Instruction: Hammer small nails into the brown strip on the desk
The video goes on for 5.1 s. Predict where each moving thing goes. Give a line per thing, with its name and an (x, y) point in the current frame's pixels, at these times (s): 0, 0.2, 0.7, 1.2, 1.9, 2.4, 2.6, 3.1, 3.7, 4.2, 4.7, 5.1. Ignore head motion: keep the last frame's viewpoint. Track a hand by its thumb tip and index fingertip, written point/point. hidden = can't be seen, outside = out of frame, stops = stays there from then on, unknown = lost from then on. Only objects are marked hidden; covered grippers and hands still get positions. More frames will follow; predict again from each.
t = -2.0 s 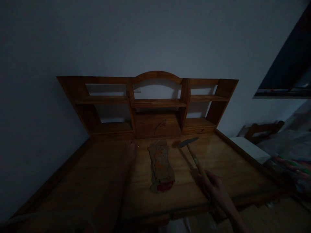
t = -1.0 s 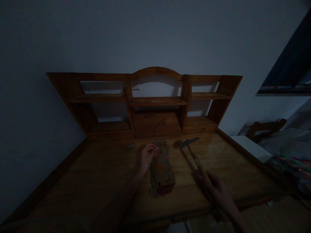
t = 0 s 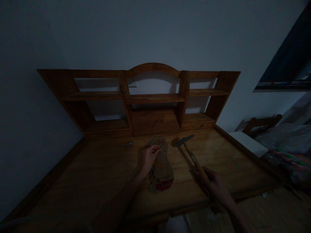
wooden-handled hammer: (196, 162) (196, 163) (196, 163) (192, 158) (182, 167) stops
right hand: (199, 172)/(196, 173) (199, 172)/(196, 174) (199, 172)/(196, 174) (197, 173)/(194, 167) (187, 178)/(185, 176) (188, 179)/(186, 177) (187, 178)/(186, 177) (187, 178)/(186, 176) (187, 178)/(186, 178) stops

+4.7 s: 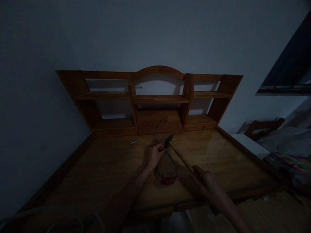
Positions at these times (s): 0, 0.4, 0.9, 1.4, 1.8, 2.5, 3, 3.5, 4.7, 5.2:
wooden-handled hammer: (187, 164) (187, 163) (187, 162) (186, 163) (186, 164) (185, 164) (189, 163) (201, 161) (208, 163) (202, 164)
left hand: (165, 149)/(165, 150) (165, 150)/(165, 149) (165, 149)/(165, 149) (165, 149)/(165, 149) (164, 150)/(165, 150) (164, 150)/(165, 150) (165, 149)/(165, 148) (166, 149)/(167, 145) (133, 139)/(134, 138) (137, 142)/(137, 143)
right hand: (191, 173)/(190, 174) (191, 173)/(190, 175) (191, 172)/(190, 173) (190, 173)/(189, 174) (190, 174)/(188, 173) (190, 175)/(188, 174) (192, 172)/(190, 171) (202, 168)/(201, 172) (205, 170)/(206, 173) (201, 171)/(200, 171)

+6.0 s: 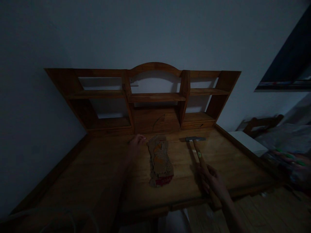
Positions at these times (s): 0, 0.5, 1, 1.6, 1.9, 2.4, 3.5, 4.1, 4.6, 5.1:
wooden-handled hammer: (202, 161) (201, 160) (201, 161) (200, 162) (200, 161) (199, 159) (206, 154) (194, 161) (187, 164) (186, 164)
small metal nail: (144, 138) (160, 146) (161, 148) stops
left hand: (144, 138)/(145, 139) (160, 147)/(159, 146) (162, 149)/(161, 149) (162, 149)/(161, 149) stops
right hand: (200, 167)/(202, 171) (199, 167)/(200, 170) (199, 167)/(200, 171) (199, 167)/(199, 170) (198, 168)/(199, 170) (198, 168)/(198, 170) (208, 169)/(206, 169) (199, 176)/(197, 167) (192, 176)/(189, 171) (191, 176)/(188, 169)

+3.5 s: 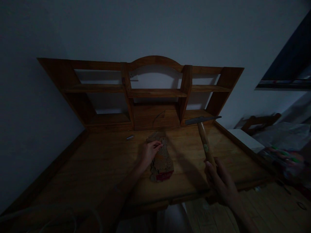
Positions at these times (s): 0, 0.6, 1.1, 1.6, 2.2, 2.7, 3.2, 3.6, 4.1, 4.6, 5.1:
wooden-handled hammer: (207, 150) (195, 157) (188, 160) (186, 160) (186, 161) (186, 159) (185, 159) (185, 161) (186, 160) (196, 156) (194, 158)
right hand: (208, 165)/(207, 164) (199, 171)/(197, 163) (192, 171)/(189, 167) (191, 171)/(188, 165) (196, 174)/(190, 167) (193, 169)/(190, 166) (192, 171)/(189, 168) (192, 171)/(188, 168) (190, 170)/(189, 167) (198, 162)/(197, 165) (197, 165)/(196, 167)

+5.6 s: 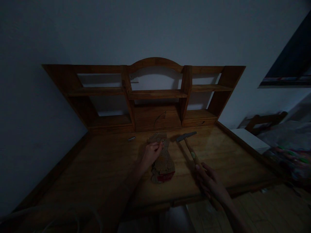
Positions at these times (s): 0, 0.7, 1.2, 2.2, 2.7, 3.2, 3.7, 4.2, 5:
wooden-handled hammer: (196, 159) (194, 160) (189, 162) (185, 162) (198, 158) (199, 156) stops
small metal nail: hidden hidden hidden hidden hidden hidden hidden (128, 138) (162, 144)
left hand: (162, 144)/(164, 148) (163, 147)/(162, 148) (163, 148)/(163, 148) (163, 149)/(163, 148) (154, 139)/(152, 141) (134, 140)/(133, 139) (132, 140)/(132, 142) (127, 136)/(128, 138) (160, 144)/(160, 144)
right hand: (198, 167)/(197, 169) (196, 171)/(194, 170) (194, 174)/(192, 167) (190, 173)/(188, 168) (198, 164)/(197, 165) (201, 165)/(198, 164) (200, 165)/(200, 161) (199, 164)/(198, 163) (199, 164)/(197, 165)

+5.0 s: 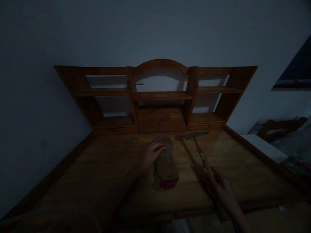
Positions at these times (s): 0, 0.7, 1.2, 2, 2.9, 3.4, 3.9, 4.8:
wooden-handled hammer: (205, 161) (204, 161) (203, 161) (203, 161) (202, 167) (191, 167) (192, 167) (209, 166)
left hand: (163, 147)/(164, 147) (166, 152)/(167, 152) (166, 152)/(167, 152) (167, 152)/(168, 154) (167, 153)/(167, 154) (166, 154)/(167, 155) (167, 153)/(166, 155) (167, 145)/(163, 156)
right hand: (206, 172)/(204, 173) (206, 172)/(204, 174) (205, 172)/(203, 174) (204, 172)/(203, 174) (208, 184)/(204, 173) (197, 184)/(195, 178) (198, 184)/(196, 179) (216, 185)/(213, 172)

